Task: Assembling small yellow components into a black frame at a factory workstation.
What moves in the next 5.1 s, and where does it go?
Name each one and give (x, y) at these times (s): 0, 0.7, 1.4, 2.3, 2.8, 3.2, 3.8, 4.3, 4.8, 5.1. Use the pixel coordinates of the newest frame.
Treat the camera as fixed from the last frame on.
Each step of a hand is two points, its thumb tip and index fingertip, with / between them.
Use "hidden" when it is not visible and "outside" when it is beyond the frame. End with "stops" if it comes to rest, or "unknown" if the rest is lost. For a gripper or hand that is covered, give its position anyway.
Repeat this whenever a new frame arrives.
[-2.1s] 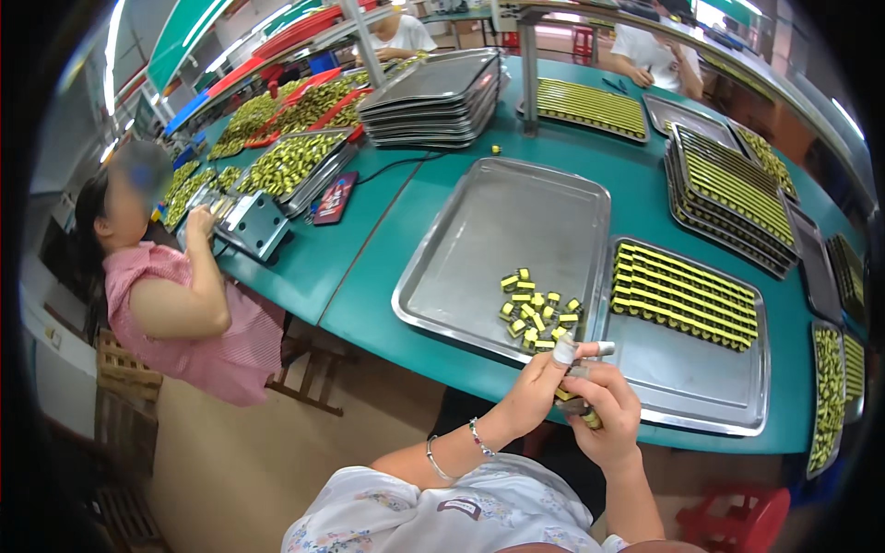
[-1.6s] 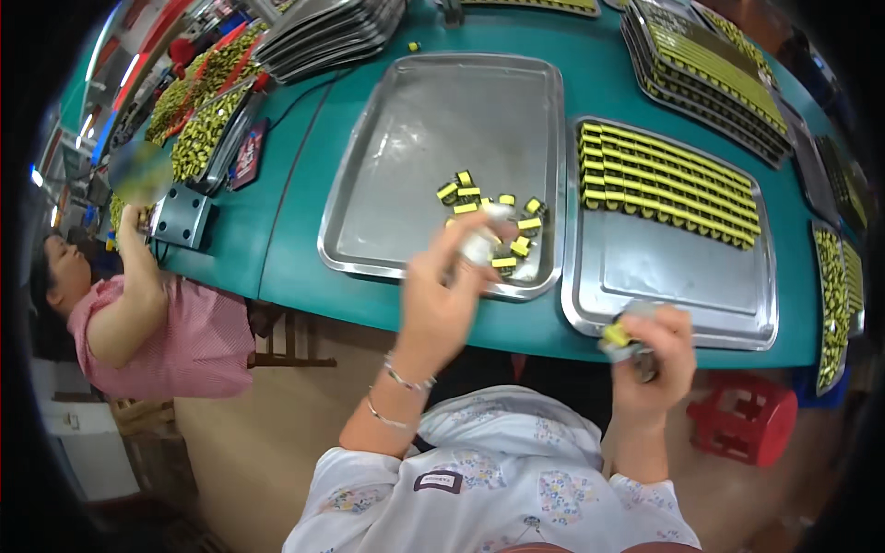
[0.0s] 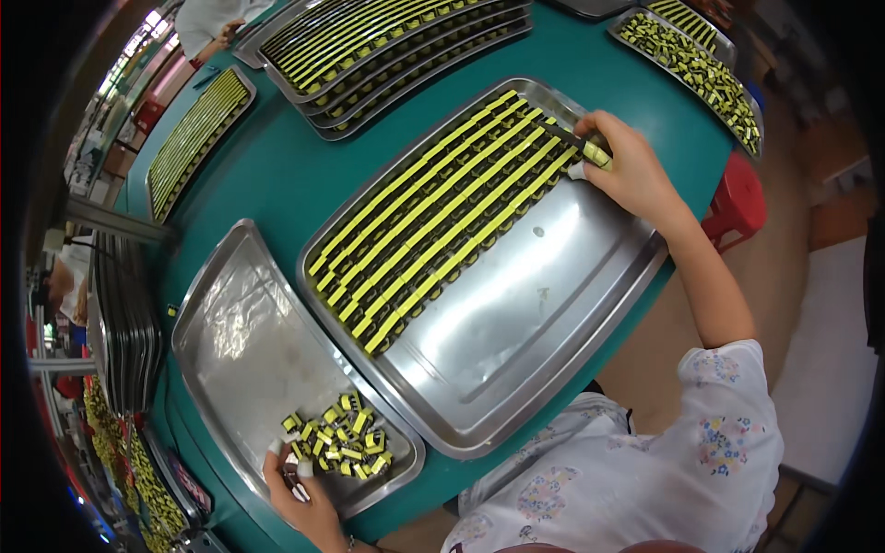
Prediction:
pliers with yellow-wrapped handles: (582, 145) (583, 276) (442, 508) (460, 502) (416, 471) (413, 464) (418, 459) (417, 456) (411, 461) (398, 470)
dark flat metal plate: (295, 482) (283, 499) (322, 526) (319, 519) (341, 527) (348, 527) (354, 530) (355, 528) (348, 526) (357, 522)
small yellow and black component: (292, 458) (283, 468) (323, 505) (322, 489) (349, 498) (353, 496) (357, 500) (360, 498) (359, 498) (377, 497)
left hand: (298, 467)/(271, 447) (281, 479)/(260, 461) (334, 517)/(307, 485) (317, 509)/(304, 465) (350, 518)/(328, 475) (368, 508)/(333, 480) (370, 510)/(334, 486) (373, 509)/(340, 484) (346, 515)/(339, 474) (347, 509)/(350, 470)
right hand: (588, 166)/(581, 131) (559, 300)/(563, 281) (439, 535)/(418, 516) (451, 514)/(417, 506) (426, 479)/(399, 464) (426, 467)/(397, 459) (430, 461)/(405, 453) (428, 461)/(406, 454) (405, 484)/(392, 462) (395, 501)/(371, 478)

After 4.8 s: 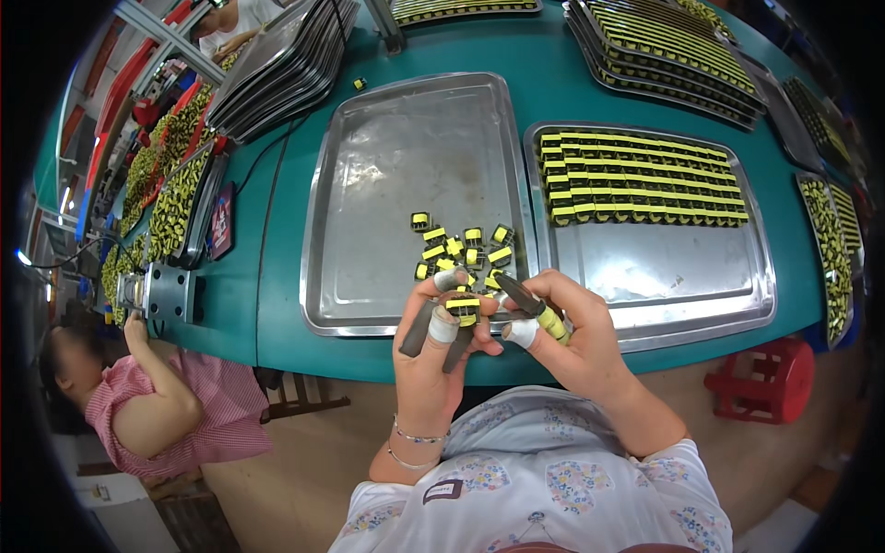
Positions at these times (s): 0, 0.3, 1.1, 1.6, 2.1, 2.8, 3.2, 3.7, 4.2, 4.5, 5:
pliers with yellow-wrapped handles: (536, 308) (526, 305) (563, 296) (570, 311) (577, 326) (586, 351) (577, 329) (571, 330) (550, 320) (542, 343) (538, 340)
dark flat metal plate: (418, 328) (429, 331) (433, 309) (445, 306) (443, 348) (436, 344) (432, 341) (455, 315) (461, 313) (469, 331) (476, 337)
small yellow and black component: (462, 307) (477, 318) (516, 300) (528, 325) (535, 351) (539, 372) (531, 349) (518, 335) (496, 317) (493, 333) (491, 337)
left hand: (444, 308)/(456, 277) (449, 304)/(466, 283) (396, 291)/(429, 262) (439, 307)/(458, 286) (475, 342)/(464, 335) (455, 349)/(458, 350) (427, 338)/(451, 327) (431, 311)/(451, 280) (378, 306)/(461, 239) (391, 330)/(466, 247) (402, 371)/(464, 244)
right hand: (512, 325)/(515, 300) (498, 330)/(487, 299) (516, 321)/(525, 284) (526, 333)/(530, 308) (536, 372)/(529, 326) (558, 356)/(537, 357) (534, 368)/(527, 319) (518, 353)/(520, 315) (507, 335)/(501, 298) (518, 349)/(499, 316) (521, 352)/(498, 319)

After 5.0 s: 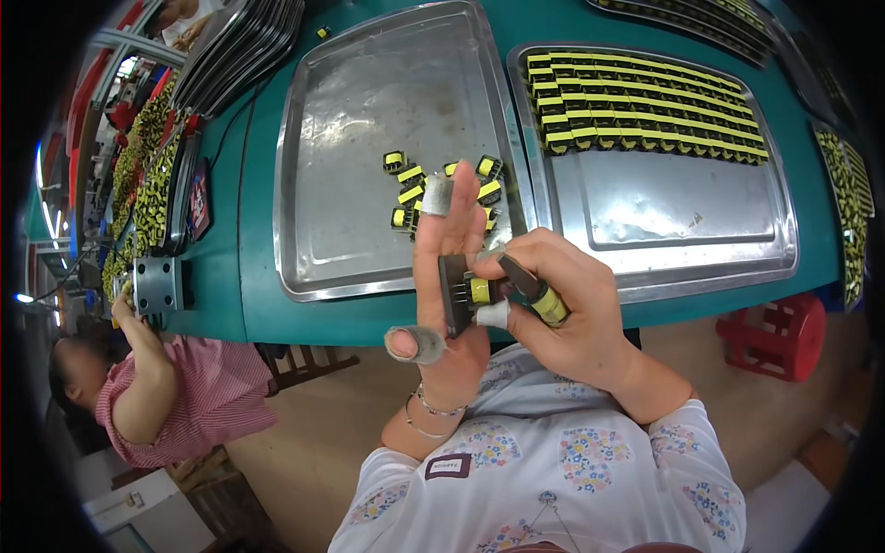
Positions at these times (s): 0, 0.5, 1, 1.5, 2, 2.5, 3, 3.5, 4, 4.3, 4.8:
pliers with yellow-wrapped handles: (535, 292) (528, 292) (475, 337) (505, 361) (635, 185) (572, 168) (631, 174) (638, 214) (639, 231) (643, 243) (653, 248)
dark flat metal plate: (455, 294) (453, 301) (451, 306) (408, 285) (375, 269) (390, 261) (390, 258) (390, 257) (376, 262) (362, 267) (350, 274)
small yellow and black component: (480, 290) (473, 297) (472, 312) (490, 338) (592, 174) (576, 166) (562, 160) stops
small yellow and black component: (400, 218) (400, 218) (400, 218) (400, 218) (400, 218) (400, 218) (400, 218) (398, 228) (378, 227) (364, 225) (355, 228)
left hand: (359, 348)/(436, 181) (384, 356)/(439, 187) (367, 293)/(459, 207) (455, 289)/(509, 241) (385, 245)/(384, 203) (384, 248)/(397, 210) (389, 253)/(391, 206) (393, 255)/(395, 208) (381, 254)/(376, 206) (369, 262)/(358, 206) (364, 254)/(352, 216)
right hand: (518, 306)/(484, 268) (512, 307)/(484, 281) (494, 318)/(464, 304) (504, 334)/(482, 325) (621, 204)/(605, 162) (589, 182)/(569, 151) (631, 190)/(630, 162) (633, 224)/(630, 195) (629, 234)/(629, 207) (628, 249)/(625, 220) (636, 237)/(633, 221)

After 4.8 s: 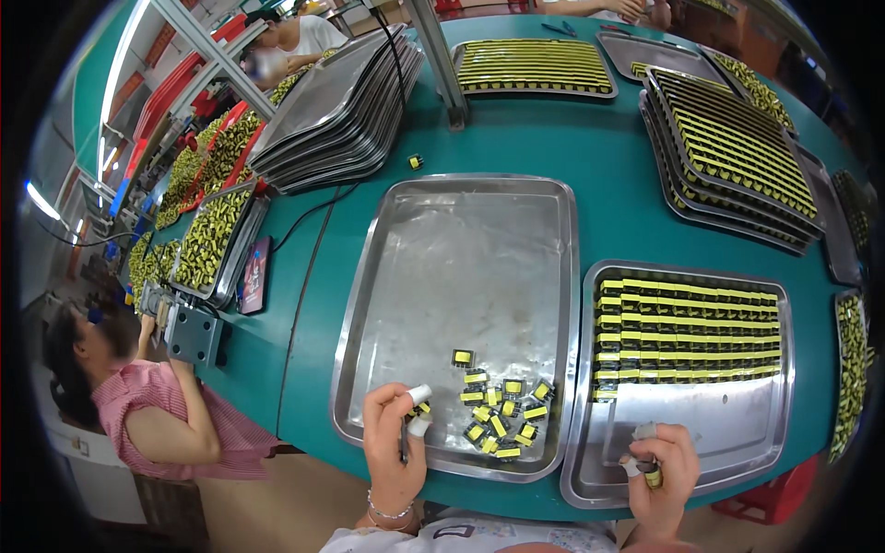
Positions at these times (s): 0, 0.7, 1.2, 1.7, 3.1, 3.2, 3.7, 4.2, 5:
pliers with yellow-wrapped handles: (650, 471) (649, 469) (655, 470) (659, 475) (581, 470) (579, 473) (614, 451) (623, 450) (583, 480)
dark flat metal plate: (404, 440) (402, 435) (398, 439) (396, 440) (478, 469) (472, 475) (476, 411) (494, 412) (491, 482)
small yellow and black component: (419, 409) (415, 402) (411, 405) (409, 406) (525, 468) (521, 474) (525, 411) (539, 416) (534, 477)
left hand: (418, 423)/(417, 394) (419, 413)/(417, 387) (414, 416)/(410, 391) (410, 417)/(408, 391) (499, 464)/(523, 435) (499, 469)/(520, 439) (517, 413)/(533, 381) (526, 420)/(544, 390) (524, 481)/(536, 445)
right hand: (640, 459)/(642, 449) (637, 457)/(639, 448) (636, 461)/(640, 448) (633, 458)/(644, 450) (591, 484)/(587, 464) (592, 485)/(589, 464) (618, 463)/(622, 441) (617, 460)/(630, 433) (597, 489)/(592, 467)

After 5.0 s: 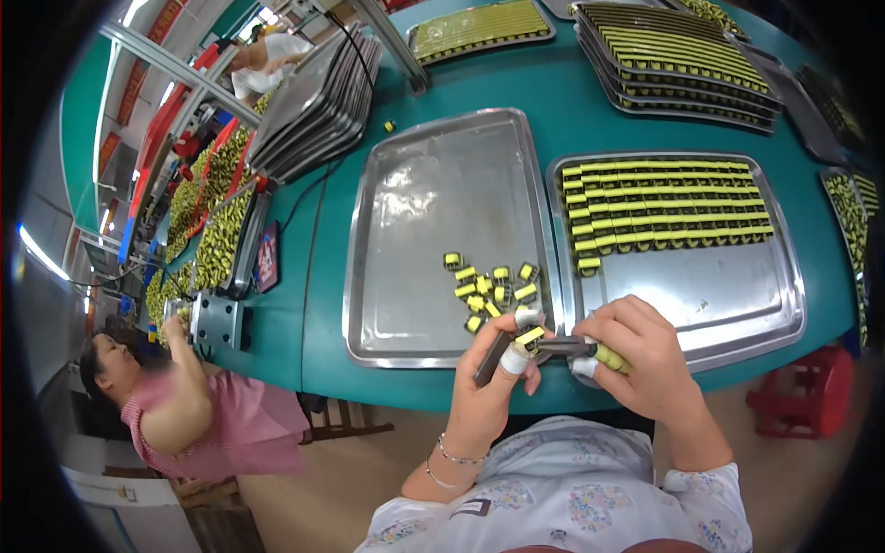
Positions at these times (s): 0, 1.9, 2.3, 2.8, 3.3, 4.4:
pliers with yellow-wrapped handles: (588, 350) (588, 360) (588, 359) (588, 360) (583, 361) (583, 328)
dark flat metal plate: (492, 358) (492, 372) (489, 372) (489, 372) (489, 377) (469, 372)
small yellow and black component: (530, 339) (528, 349) (525, 347) (525, 344) (522, 347) (549, 348)
left hand: (521, 345)/(530, 318) (536, 365)/(519, 328) (533, 359)/(512, 323) (534, 358)/(510, 328) (533, 362)/(508, 330) (477, 350)/(488, 303)
right hand: (606, 361)/(591, 331) (593, 372)/(586, 344) (595, 371)/(588, 343) (593, 372)/(590, 346) (587, 371)/(584, 345) (558, 353)/(545, 336)

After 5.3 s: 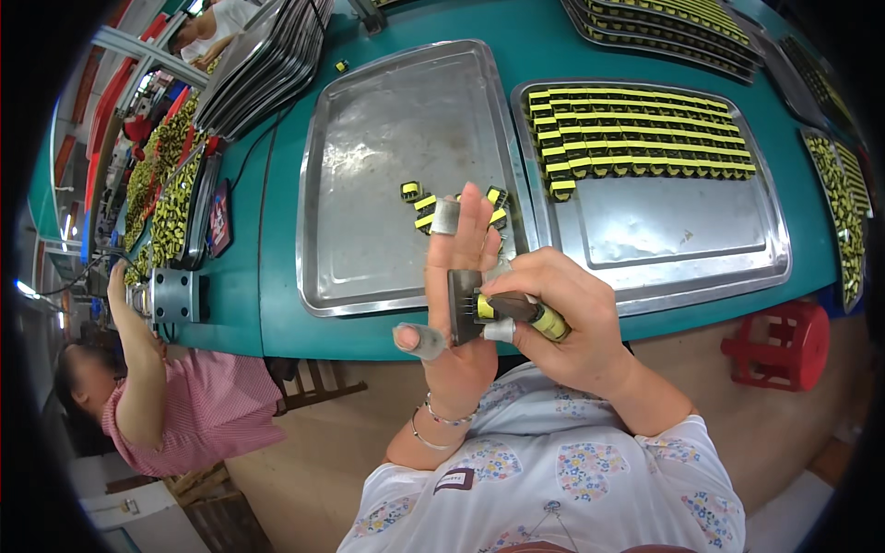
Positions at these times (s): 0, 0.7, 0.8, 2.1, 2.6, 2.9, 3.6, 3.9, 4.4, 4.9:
pliers with yellow-wrapped handles: (534, 314) (542, 330) (546, 320) (591, 181) (629, 181) (585, 274) (574, 280) (564, 290) stops
dark flat metal plate: (463, 306) (480, 309) (485, 326) (413, 272) (384, 266) (407, 278) (440, 286) (457, 297) (445, 295) (445, 296)
small yellow and black component: (484, 306) (487, 310) (500, 326) hidden (585, 184) stops
small yellow and black component: (437, 255) (437, 255) (437, 255) (437, 255) (405, 249) (439, 255) (490, 262) (496, 271) (496, 275) (501, 280)
left hand: (373, 339)/(439, 201) (377, 306)/(474, 208) (390, 317)/(496, 220) (427, 271)/(416, 236) (414, 255)/(393, 225) (455, 277)/(438, 233) (502, 286)/(481, 240) (505, 294)/(492, 241) (494, 286)/(493, 245) (495, 291)/(493, 256)
right hand: (519, 324)/(493, 290) (522, 326)/(492, 297) (531, 330)/(498, 313) (593, 196)/(592, 171) (614, 194)/(624, 179) (578, 287)/(576, 254) (574, 299)/(570, 268) (574, 302)/(563, 272) (572, 296)/(560, 263) (569, 299)/(560, 275)

